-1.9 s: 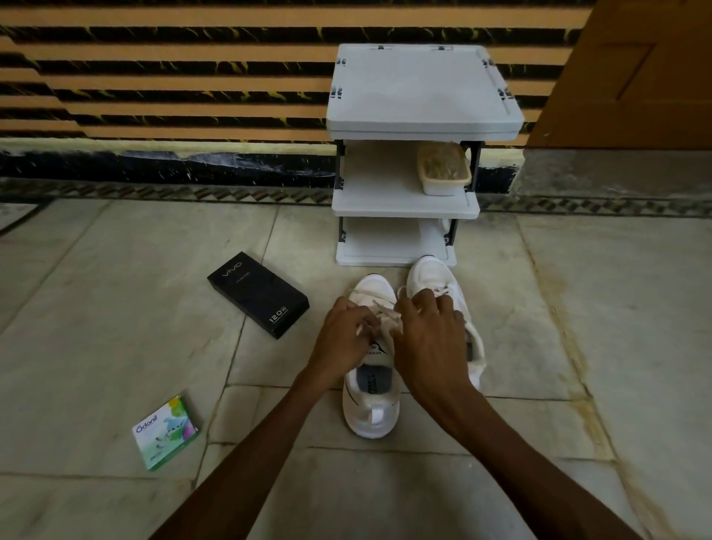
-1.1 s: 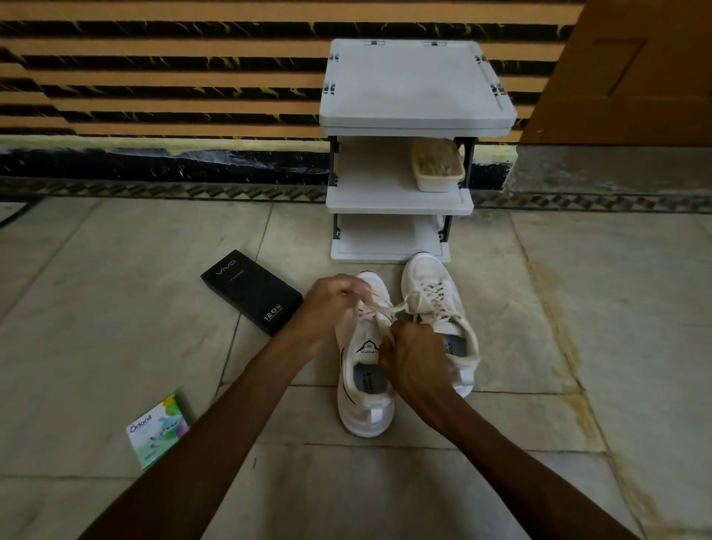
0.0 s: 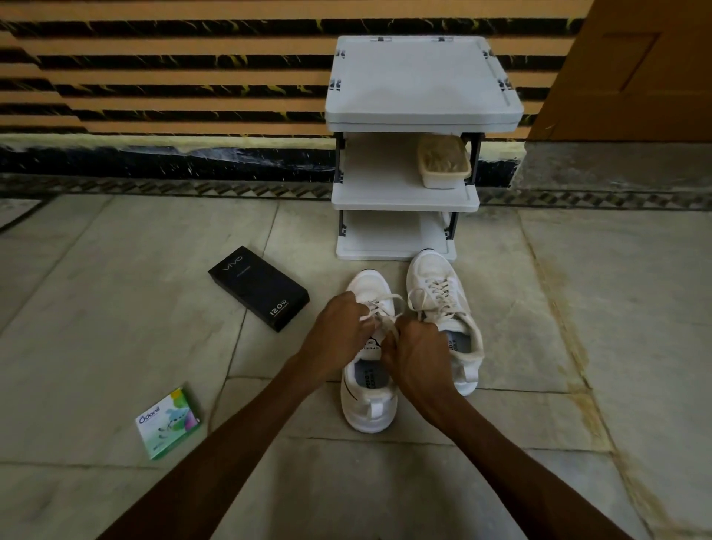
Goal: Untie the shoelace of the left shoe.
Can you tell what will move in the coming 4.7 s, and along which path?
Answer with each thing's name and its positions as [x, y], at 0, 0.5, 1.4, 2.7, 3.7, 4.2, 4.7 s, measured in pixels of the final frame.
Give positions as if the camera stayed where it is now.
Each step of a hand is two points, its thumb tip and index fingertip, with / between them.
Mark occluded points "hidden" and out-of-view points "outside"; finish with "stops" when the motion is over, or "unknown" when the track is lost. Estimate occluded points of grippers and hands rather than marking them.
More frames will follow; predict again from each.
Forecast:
white sneaker: [369, 352] [370, 352] [376, 368] [376, 376] stops
white shoelace: [378, 312] [358, 311] [376, 327] [363, 338] [384, 317] [371, 331] [390, 320]
left hand: [375, 318]/[365, 326] [322, 274]/[336, 281] [349, 339]/[349, 334] [366, 342]/[355, 344] [361, 351]/[355, 349] [364, 346]/[355, 348] [362, 353]/[356, 351]
right hand: [390, 331]/[394, 334] [391, 330]/[398, 339] [407, 359]/[413, 365] [369, 338]/[370, 334] [400, 270]/[393, 279] [378, 336]/[377, 331] [414, 261]/[414, 257]

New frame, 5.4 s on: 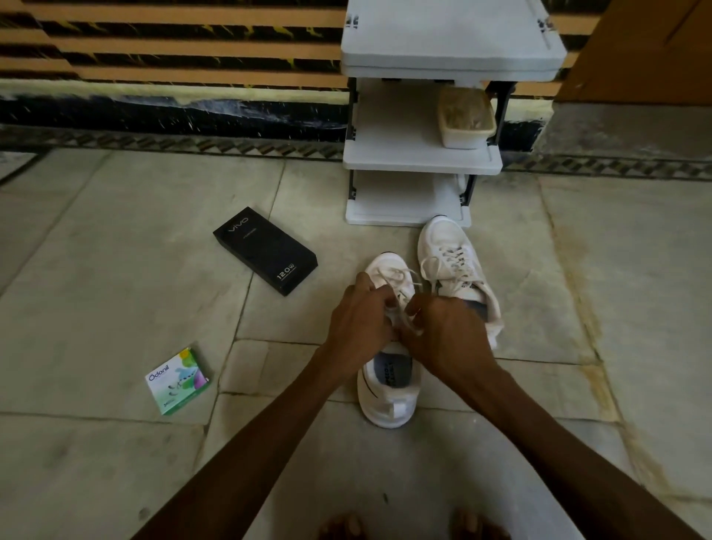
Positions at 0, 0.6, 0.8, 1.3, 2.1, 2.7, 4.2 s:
white shoelace: [395, 285] [392, 292] [388, 291] [400, 296] [372, 279] [401, 289] [368, 282]
left hand: [395, 313]/[391, 293] [393, 303]/[392, 310] [369, 264]/[380, 257] [385, 273]/[393, 278] [332, 234]/[339, 233] [382, 275]/[392, 285] [367, 312]/[350, 276]
right hand: [397, 318]/[409, 312] [410, 325]/[427, 308] [411, 326]/[428, 311] [410, 327]/[429, 308] [410, 323]/[423, 320] [413, 321]/[427, 320] [390, 312]/[389, 285]

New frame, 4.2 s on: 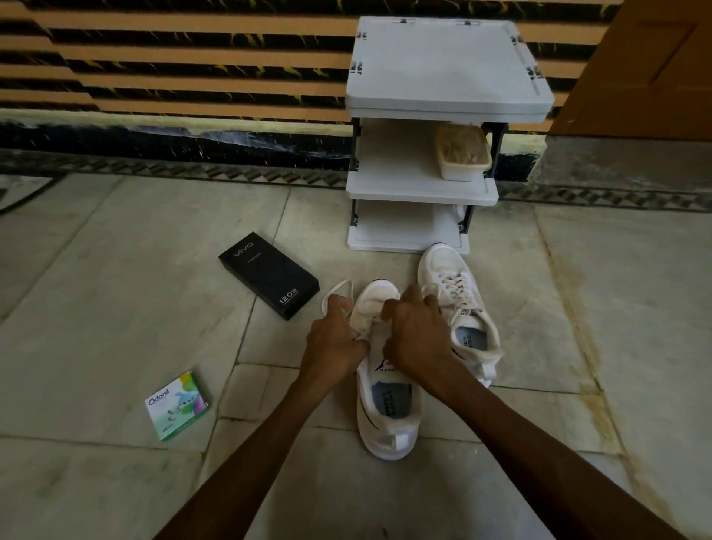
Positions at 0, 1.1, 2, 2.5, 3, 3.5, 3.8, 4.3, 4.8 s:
white shoelace: [369, 308] [378, 312] [399, 304] [382, 325] [404, 313] [413, 312] [395, 318] [411, 317] [378, 308]
left hand: [368, 338]/[351, 302] [369, 342]/[356, 309] [370, 341]/[358, 312] [376, 337]/[358, 309] [378, 339]/[384, 313] [396, 329]/[391, 338] [357, 305]/[357, 306] [403, 322]/[401, 318] [332, 256]/[337, 258]
right hand: [390, 338]/[389, 311] [387, 308]/[383, 309] [402, 274]/[394, 283] [384, 325]/[386, 323] [398, 284]/[402, 261] [410, 340]/[412, 358] [417, 348]/[418, 360] [413, 343]/[414, 354] [414, 344]/[415, 350]

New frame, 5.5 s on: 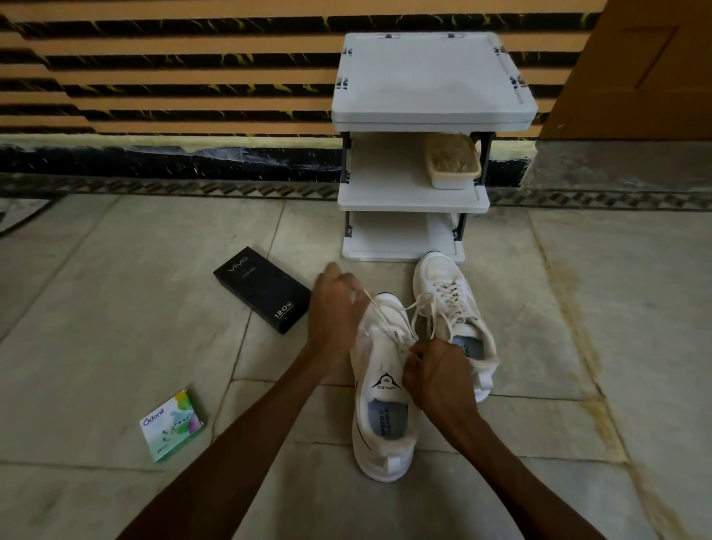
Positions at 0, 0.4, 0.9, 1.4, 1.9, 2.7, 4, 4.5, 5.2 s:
white shoelace: [387, 321] [387, 324] [375, 312] [395, 324] [373, 305] [362, 317] [375, 317] [358, 317] [363, 321]
left hand: [361, 287]/[360, 289] [366, 277]/[372, 279] [349, 276]/[356, 274] [381, 332]/[375, 326] [376, 330]/[359, 305] [366, 354]/[368, 342] [358, 352]/[357, 345] [361, 350]/[356, 349] [367, 352]/[364, 352]
right hand: [412, 358]/[415, 369] [414, 360]/[413, 366] [410, 357]/[414, 362] [407, 359]/[411, 364] [394, 349]/[391, 332] [392, 348]/[392, 343] [385, 278]/[384, 318] [373, 327]/[376, 326] [376, 332]/[375, 326]

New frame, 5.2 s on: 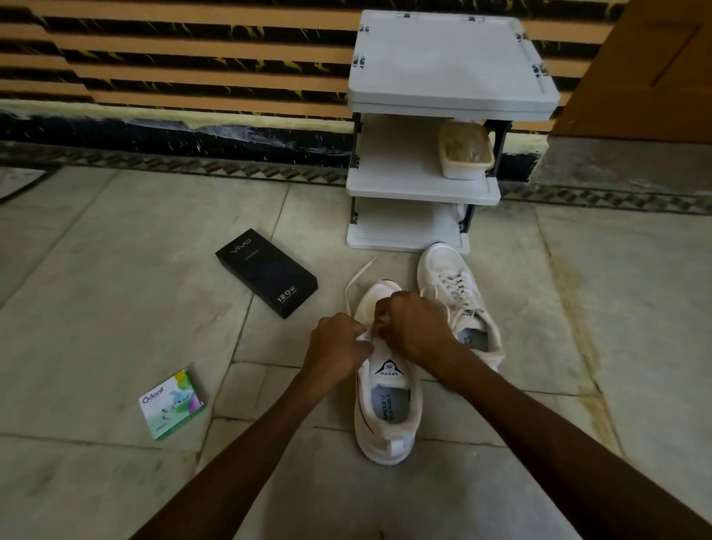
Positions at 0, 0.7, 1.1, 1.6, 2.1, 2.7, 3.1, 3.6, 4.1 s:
white shoelace: [368, 308] [388, 304] [389, 309] [396, 311] [396, 304] [410, 302] [405, 305] [401, 307] [412, 288]
left hand: [371, 339]/[367, 339] [368, 342]/[369, 334] [367, 344]/[368, 343] [373, 339]/[365, 314] [371, 335]/[365, 307] [373, 335]/[374, 312] [380, 334]/[379, 313] [387, 333]/[373, 298] [397, 332]/[382, 299]
right hand: [381, 320]/[380, 314] [391, 300]/[389, 303] [397, 284]/[391, 291] [410, 309]/[402, 312] [404, 307]/[398, 307] [398, 256]/[388, 261] [415, 316]/[416, 320] [401, 298]/[403, 320] [432, 233]/[422, 239]

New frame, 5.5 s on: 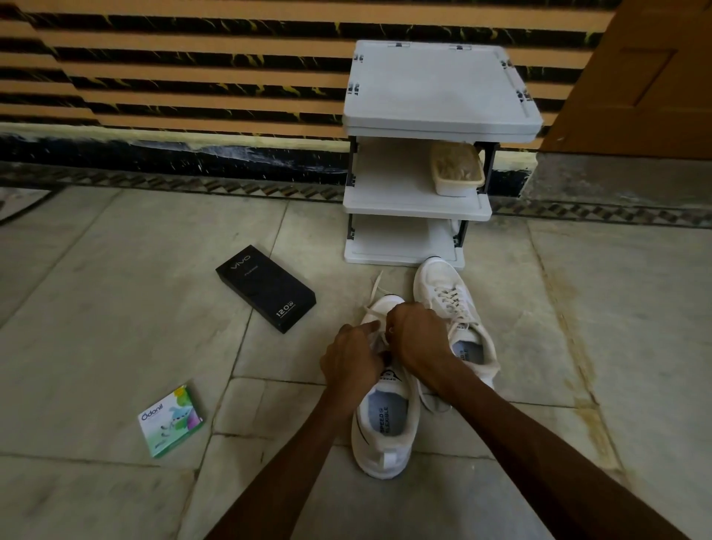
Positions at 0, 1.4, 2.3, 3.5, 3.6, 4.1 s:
white shoelace: [379, 315] [381, 324] [411, 305] [398, 331] [397, 328] [406, 314]
left hand: [389, 348]/[374, 317] [387, 346]/[373, 319] [403, 327]/[401, 327] [361, 317]/[375, 323] [366, 320]/[377, 319] [382, 322]/[382, 321]
right hand: [392, 326]/[393, 320] [391, 327]/[401, 327] [415, 279]/[411, 277] [398, 351]/[418, 367] [410, 341]/[415, 353] [421, 314]/[414, 308]

